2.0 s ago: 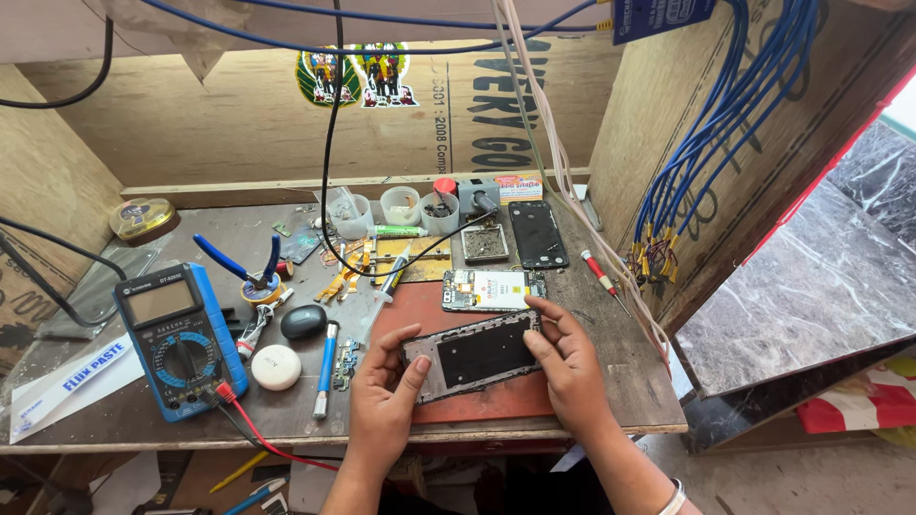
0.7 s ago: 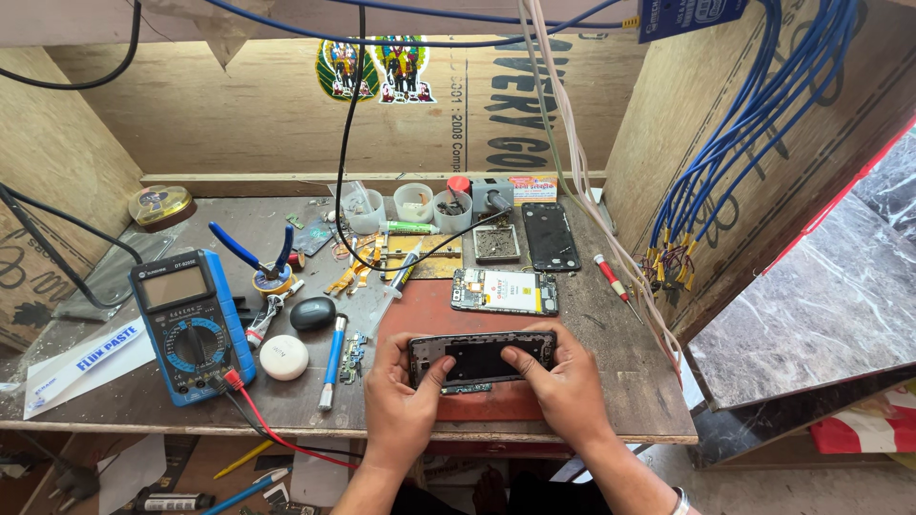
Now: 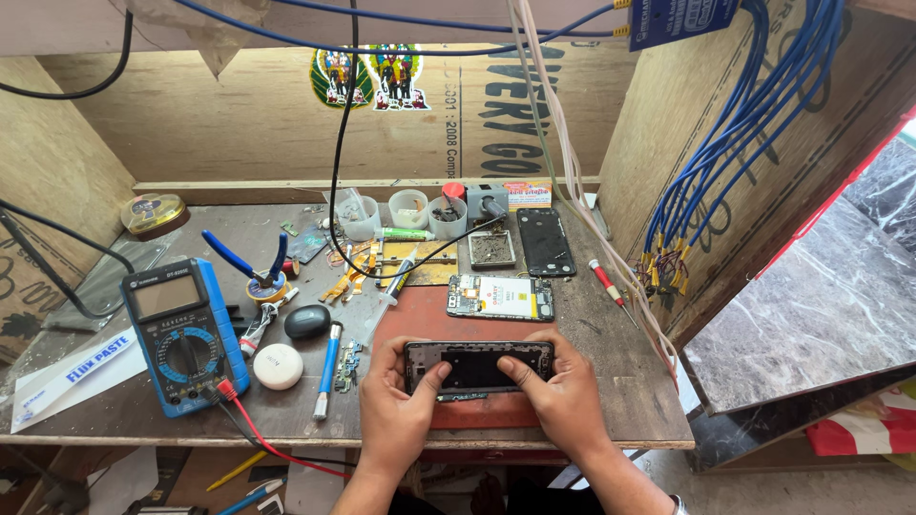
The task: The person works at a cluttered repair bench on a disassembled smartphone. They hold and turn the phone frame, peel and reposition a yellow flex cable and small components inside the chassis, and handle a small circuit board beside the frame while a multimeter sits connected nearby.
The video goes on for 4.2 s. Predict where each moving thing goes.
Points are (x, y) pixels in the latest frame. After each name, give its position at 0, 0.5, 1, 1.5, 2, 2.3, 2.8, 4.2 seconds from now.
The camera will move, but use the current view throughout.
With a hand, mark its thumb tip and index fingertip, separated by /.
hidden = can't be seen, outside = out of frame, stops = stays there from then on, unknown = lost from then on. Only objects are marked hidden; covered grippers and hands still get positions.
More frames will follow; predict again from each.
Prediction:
black smartphone frame: (478, 368) (476, 378) (477, 378) (483, 366) (474, 360) (472, 360) (458, 360) (470, 367)
left hand: (445, 365)/(429, 347) (441, 372)/(432, 353) (442, 364)/(432, 342) (448, 371)/(432, 330) (439, 371)/(440, 354) (449, 380)/(452, 354) (434, 369)/(440, 341) (457, 398)/(451, 375)
right hand: (504, 364)/(517, 353) (497, 377)/(501, 354) (497, 375)/(503, 354) (510, 365)/(514, 344) (504, 376)/(513, 358) (498, 385)/(515, 368) (479, 405)/(480, 367) (483, 403)/(488, 382)

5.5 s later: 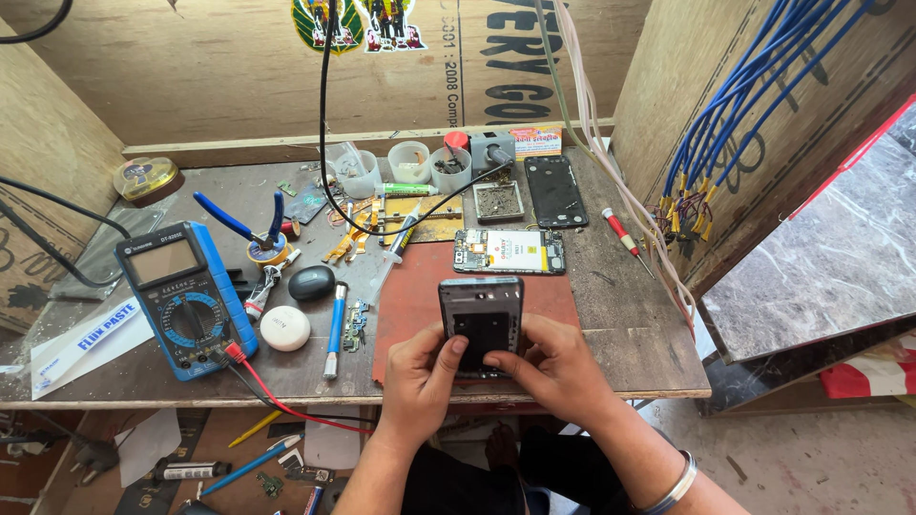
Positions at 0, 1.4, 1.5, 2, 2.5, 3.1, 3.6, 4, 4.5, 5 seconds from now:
black smartphone frame: (481, 326) (448, 326) (447, 327) (477, 333) (483, 327) stops
left hand: (463, 337)/(473, 328) (435, 340)/(440, 329) (436, 345)/(439, 330) (441, 349)/(446, 340) (452, 351)/(454, 339) (464, 351)/(464, 339) (462, 351)/(454, 328) (464, 345)/(454, 327) (462, 354)/(450, 319) (465, 360)/(444, 317)
right hand: (492, 358)/(492, 328) (488, 364)/(489, 330) (490, 361)/(489, 327) (522, 330)/(534, 282) (511, 337)/(525, 300) (522, 332)/(541, 278) (520, 334)/(534, 290) (522, 326)/(534, 290) (517, 334)/(532, 289) (517, 334)/(533, 290)

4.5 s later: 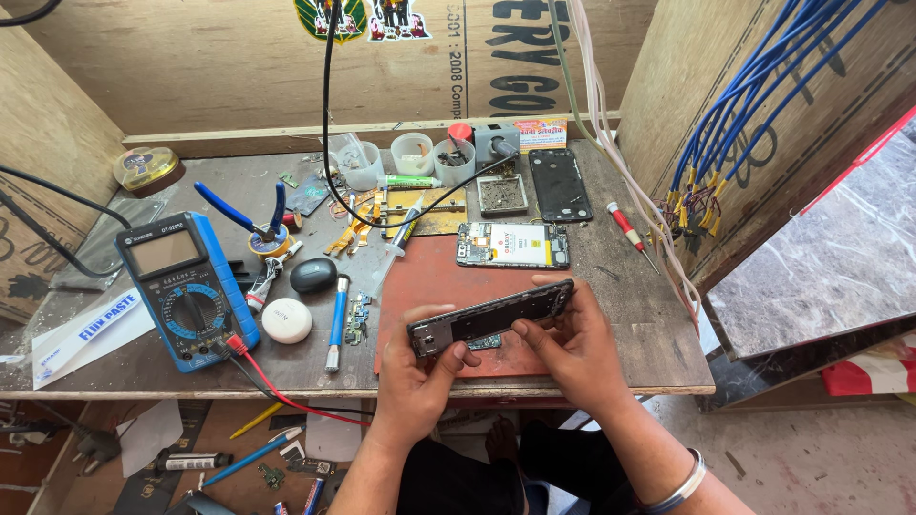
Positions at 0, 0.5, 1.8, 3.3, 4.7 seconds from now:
black smartphone frame: (490, 316) (491, 317) (514, 282) (510, 264) (487, 278)
left hand: (464, 348)/(452, 313) (467, 355)/(447, 310) (437, 337)/(410, 285) (398, 321)/(376, 278) (403, 317)/(382, 275)
right hand: (520, 329)/(535, 284) (520, 328)/(537, 284) (558, 293)/(562, 279) (546, 288)/(554, 289) (532, 294)/(539, 272)

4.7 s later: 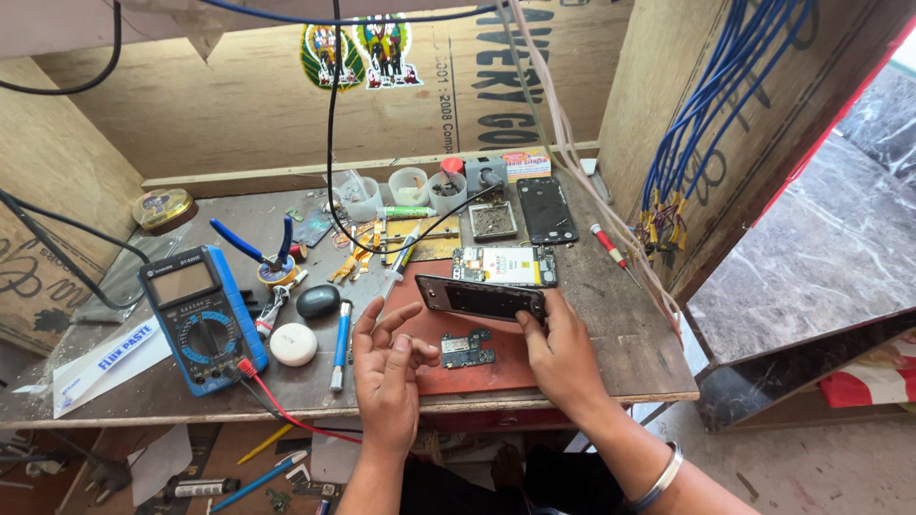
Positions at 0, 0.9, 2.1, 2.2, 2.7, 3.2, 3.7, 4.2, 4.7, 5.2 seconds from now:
black smartphone frame: (481, 299) (492, 302) (473, 288) (471, 289) (470, 289) (468, 287) (481, 278) (490, 277) stops
left hand: (402, 338)/(382, 299) (432, 293)/(427, 269) (414, 293)/(384, 271) (411, 291)/(382, 269) (416, 293)/(382, 267) (418, 293)/(385, 272) (430, 294)/(418, 268) (434, 297)/(426, 272) (432, 297)/(424, 275) (441, 302)/(420, 267)
right hand: (525, 312)/(530, 292) (524, 319)/(536, 292) (537, 314)/(541, 276) (540, 318)/(541, 278) (540, 321)/(541, 280) (538, 320)/(541, 278) (538, 319)/(546, 275) (547, 318)/(559, 274) (546, 316)/(561, 274) (532, 309)/(554, 275)

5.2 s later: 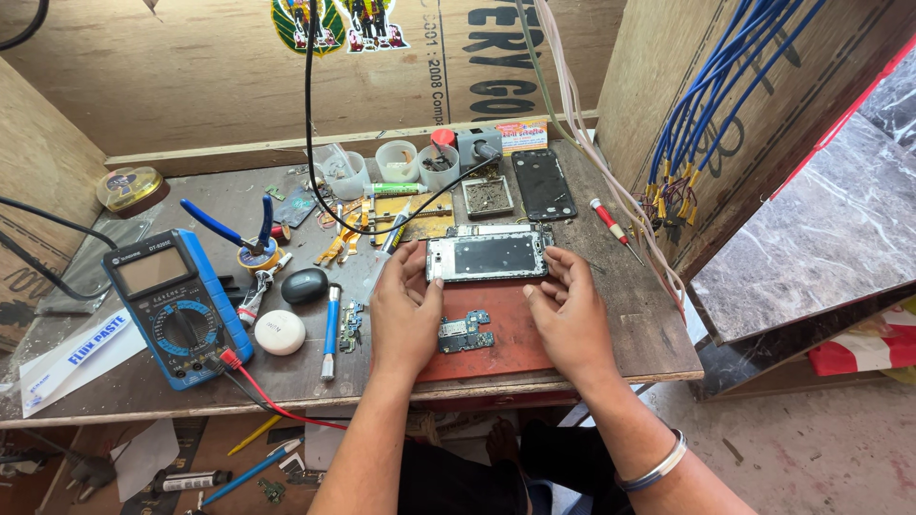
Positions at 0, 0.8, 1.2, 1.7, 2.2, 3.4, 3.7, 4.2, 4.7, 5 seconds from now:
black smartphone frame: (487, 256) (498, 275) (493, 268) (514, 269) (518, 272) (489, 277) (483, 281) stops
left hand: (435, 284)/(412, 247) (428, 284)/(415, 253) (428, 279)/(421, 259) (449, 290)/(445, 252) (455, 296)/(450, 254) (425, 276)/(428, 258) (431, 298)/(422, 247) (429, 299)/(425, 257) (437, 297)/(428, 252) (438, 300)/(425, 253)
right hand: (529, 289)/(552, 253) (556, 297)/(575, 254) (556, 284)/(568, 260) (567, 284)/(583, 253) (559, 284)/(579, 245) (543, 280)/(537, 261) (543, 280)/(551, 244) (539, 292)/(536, 256) (538, 293)/(537, 251) (533, 291)/(545, 251)

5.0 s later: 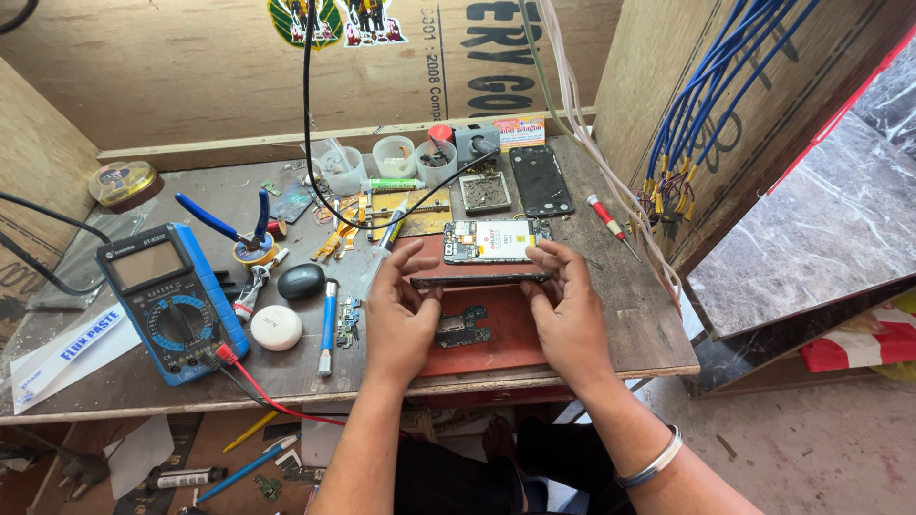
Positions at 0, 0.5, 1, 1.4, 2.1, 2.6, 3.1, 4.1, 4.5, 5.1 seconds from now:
left hand: (436, 296)/(423, 249) (438, 293)/(432, 260) (438, 288)/(432, 257) (437, 287)/(428, 257) (441, 289)/(426, 256) (443, 291)/(421, 257) (440, 289)/(424, 262) (442, 292)/(432, 285) stops
right hand: (531, 287)/(542, 247) (528, 286)/(528, 258) (525, 289)/(521, 264) (523, 288)/(523, 263) (523, 287)/(526, 264) (524, 286)/(529, 258) (523, 286)/(530, 267) (511, 292)/(521, 269) (516, 290)/(518, 279) (536, 274)/(530, 269)

